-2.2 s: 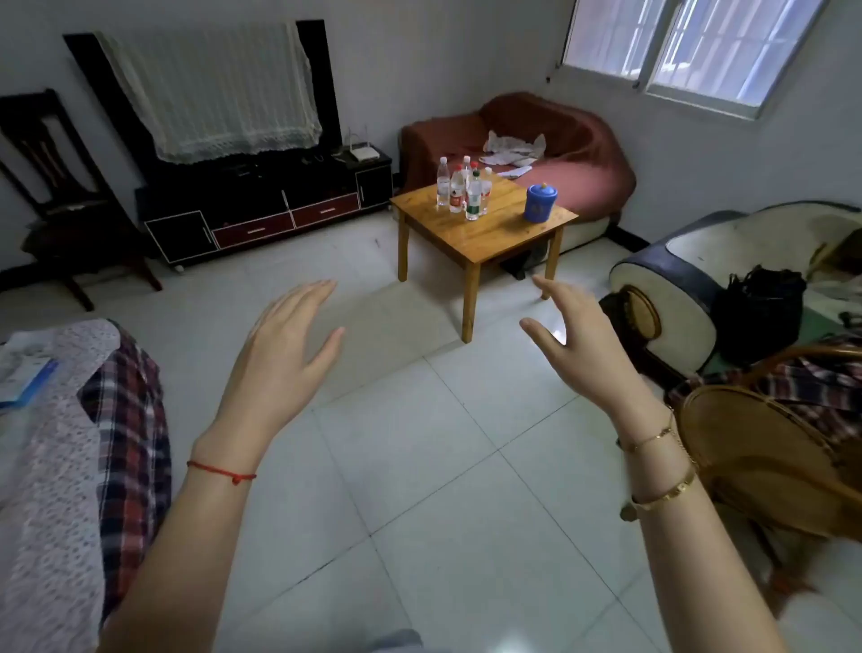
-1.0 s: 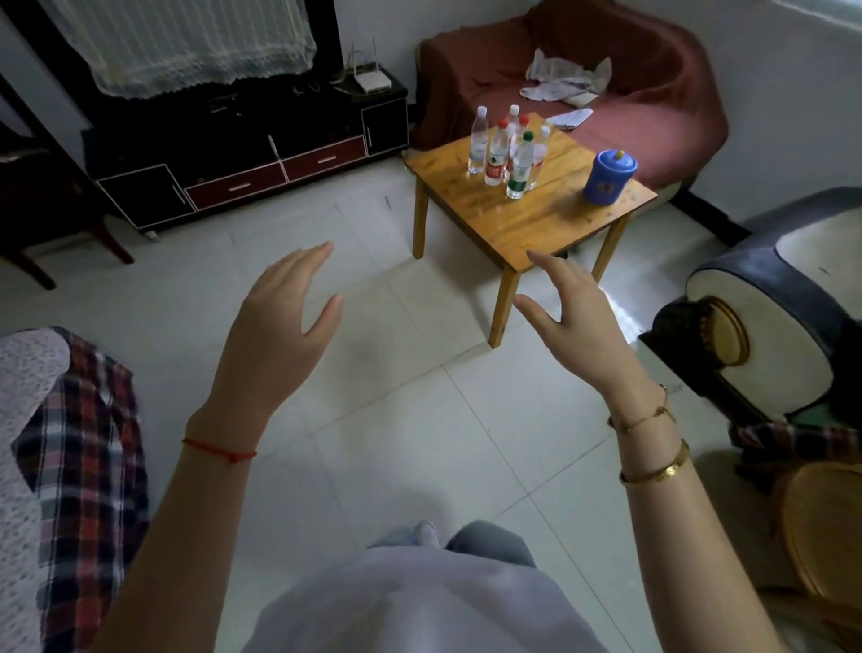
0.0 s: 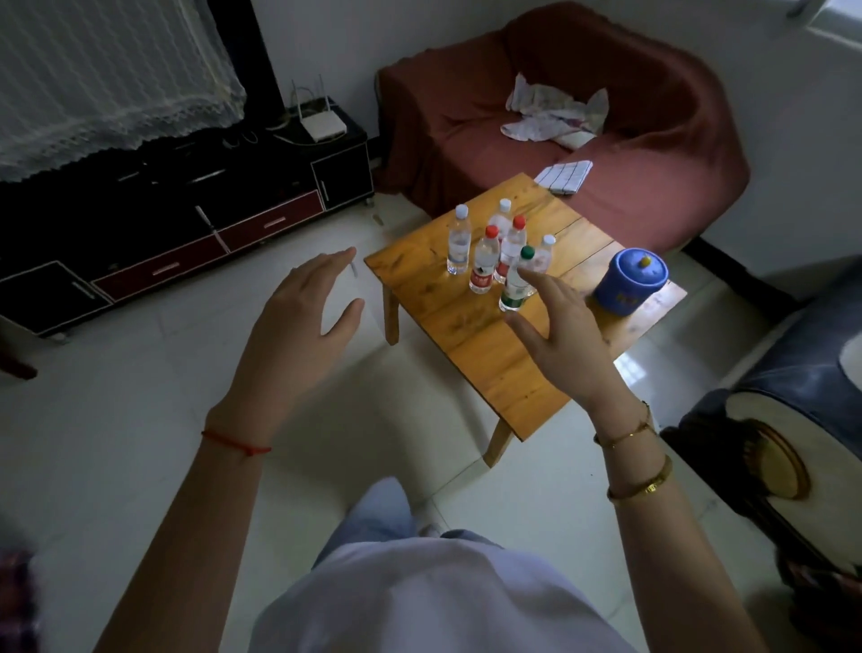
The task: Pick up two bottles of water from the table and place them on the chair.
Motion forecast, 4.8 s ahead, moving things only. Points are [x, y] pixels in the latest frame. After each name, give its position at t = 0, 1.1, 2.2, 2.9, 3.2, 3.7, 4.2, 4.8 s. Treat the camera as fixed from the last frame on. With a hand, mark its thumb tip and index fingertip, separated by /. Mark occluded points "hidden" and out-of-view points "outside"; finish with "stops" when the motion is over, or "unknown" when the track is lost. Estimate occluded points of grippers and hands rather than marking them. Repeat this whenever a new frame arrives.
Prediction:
red-capped water bottle: [485, 261] [485, 261] [486, 263] [441, 257] [399, 255] [287, 268] [105, 285] outside
green-capped water bottle: [517, 281] [517, 281] [514, 282] [479, 275] [445, 266] [342, 254] [176, 254] outside
left hand: [359, 302]/[350, 248] [460, 161]/[476, 139] [485, 236]/[495, 228] [440, 226]/[447, 217] [397, 225]/[400, 209] [272, 234]/[267, 220] [68, 251]/[55, 235] outside
right hand: [505, 313]/[521, 268] [517, 208]/[540, 195] [519, 251]/[525, 245] [478, 237]/[485, 228] [441, 228]/[441, 219] [323, 215]/[320, 210] [137, 213]/[132, 209] outside

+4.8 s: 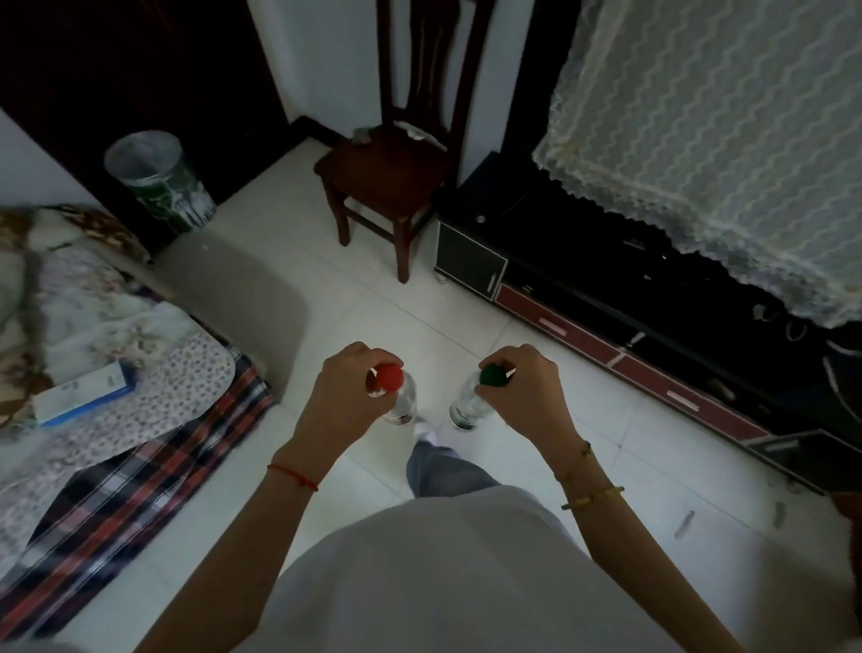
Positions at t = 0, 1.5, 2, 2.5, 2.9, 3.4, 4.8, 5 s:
red-capped water bottle: [396, 392] [296, 69] [349, 44] [384, 69] [395, 88] [399, 102] [397, 111] [397, 111]
green-capped water bottle: [477, 396] [338, 88] [385, 66] [404, 85] [410, 101] [413, 115] [412, 122] [412, 122]
left hand: [396, 391]/[394, 366] [289, 43]/[295, 34] [343, 23]/[349, 14] [380, 49]/[387, 44] [394, 68]/[399, 66] [397, 82]/[403, 80] outside outside
right hand: [484, 381]/[484, 367] [334, 58]/[336, 51] [381, 40]/[385, 35] [402, 61]/[406, 58] [406, 79]/[411, 76] [410, 91]/[415, 90] [402, 2]/outside outside

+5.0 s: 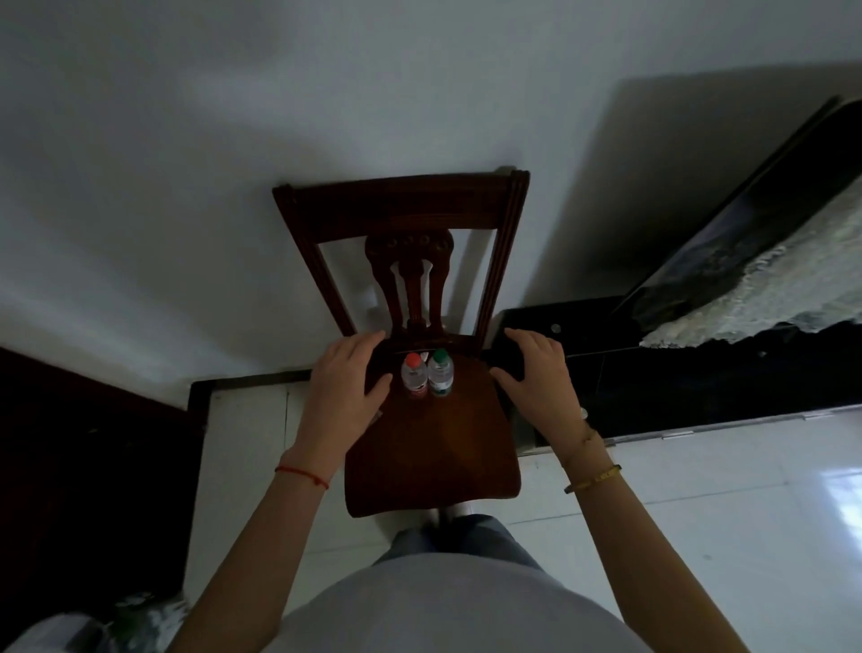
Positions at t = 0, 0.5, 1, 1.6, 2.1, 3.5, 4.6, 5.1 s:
left hand: [388, 374]/[381, 331] [397, 408]/[387, 358] [478, 408]/[480, 355] [767, 557]/[802, 508] outside outside outside outside
right hand: [494, 368]/[506, 329] [501, 399]/[514, 352] [591, 439]/[620, 393] outside outside unknown

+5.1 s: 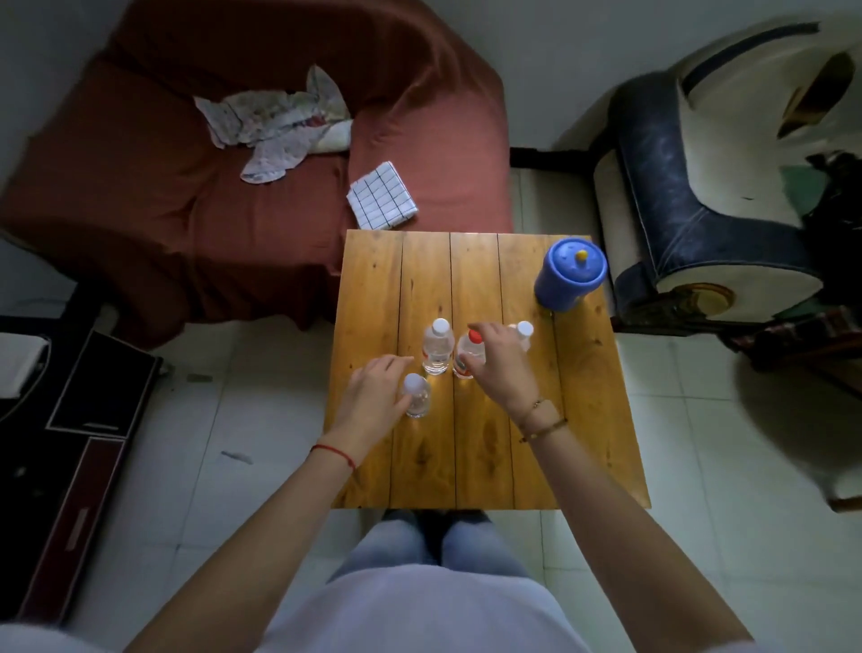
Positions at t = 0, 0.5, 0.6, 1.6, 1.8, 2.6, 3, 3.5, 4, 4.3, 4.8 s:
clear water bottle with pale lavender cap: [416, 394] [417, 393] [417, 391] [389, 428] [386, 450] outside outside outside outside hidden hidden
clear water bottle with white cap: [438, 346] [434, 340] [434, 342] [465, 400] [465, 415] [318, 582] outside outside outside hidden hidden
left hand: [410, 390]/[412, 352] [422, 390]/[424, 366] [420, 388]/[423, 367] [395, 431]/[390, 406] [391, 461]/[386, 434] outside outside outside unknown
right hand: [462, 352]/[471, 324] [437, 332]/[435, 314] [437, 332]/[434, 318] [469, 391]/[461, 375] [468, 412]/[460, 396] [305, 601]/[278, 590] outside outside outside unknown

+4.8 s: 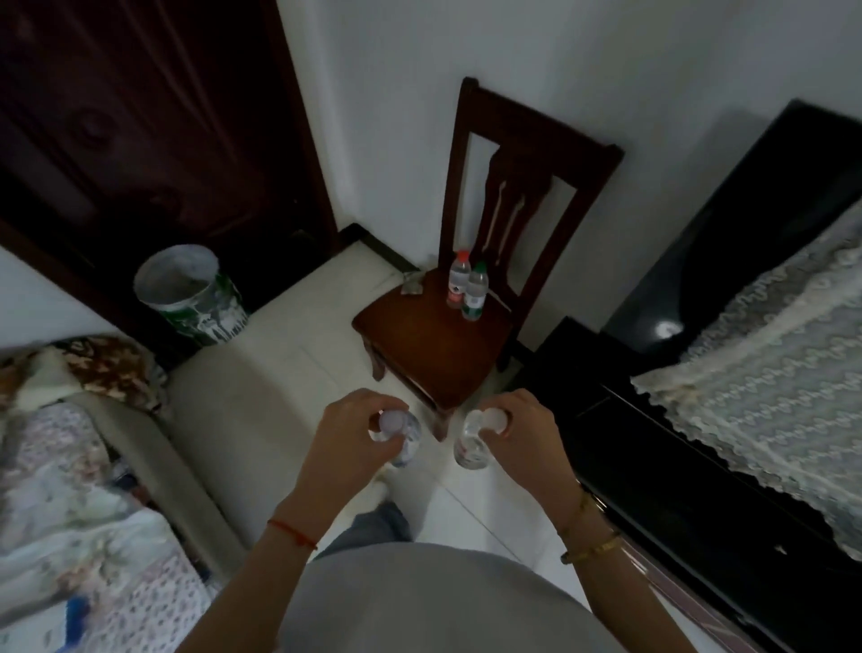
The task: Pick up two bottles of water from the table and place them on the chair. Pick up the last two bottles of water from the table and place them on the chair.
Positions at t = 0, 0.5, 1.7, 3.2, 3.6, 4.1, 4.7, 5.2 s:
clear water bottle with pale lavender cap: [399, 434] [372, 305] [438, 260] [446, 286] stops
clear water bottle with white cap: [478, 438] [440, 325] [461, 280] [460, 302] stops
left hand: [401, 438]/[406, 415] [364, 285]/[374, 264] [437, 236]/[446, 230] [448, 266]/[456, 260] [442, 236]/[453, 225] [417, 200]/[430, 184] [408, 189]/[422, 170] [421, 178]/[438, 160]
right hand: [486, 427]/[486, 411] [439, 298]/[442, 285] [459, 247]/[468, 243] [458, 274]/[469, 272] [464, 251]/[480, 245] [466, 228]/[491, 218] [463, 231]/[493, 220] [472, 225]/[508, 215]

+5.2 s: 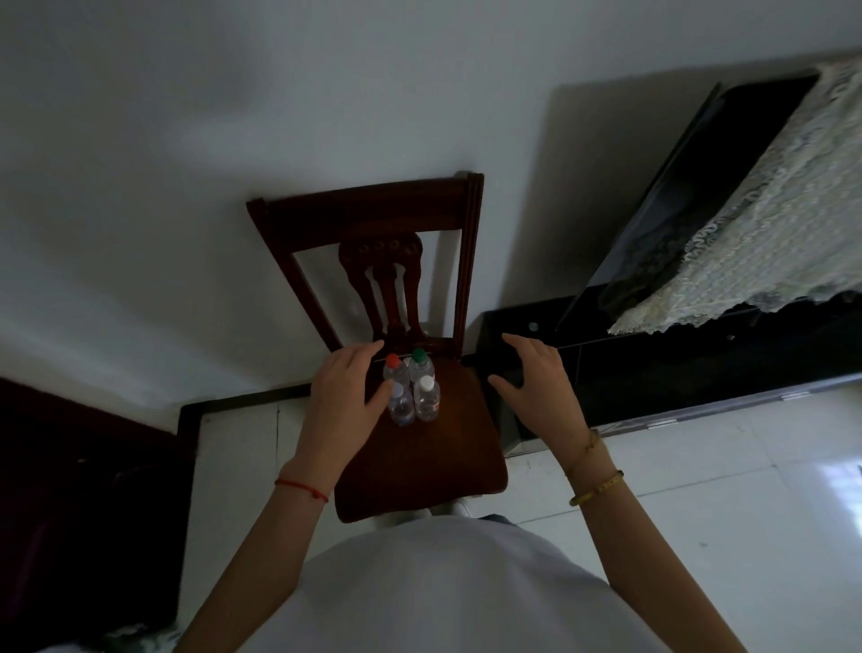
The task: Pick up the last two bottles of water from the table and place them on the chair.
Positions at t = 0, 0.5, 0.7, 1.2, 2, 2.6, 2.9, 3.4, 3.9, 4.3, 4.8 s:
left hand: [390, 380]/[379, 342] [412, 368]/[411, 329] [463, 377]/[465, 337] [719, 498]/[735, 453] outside outside outside outside outside outside outside
right hand: [492, 376]/[507, 333] [518, 388]/[541, 345] [565, 412]/[595, 374] [836, 607]/outside outside outside outside unknown

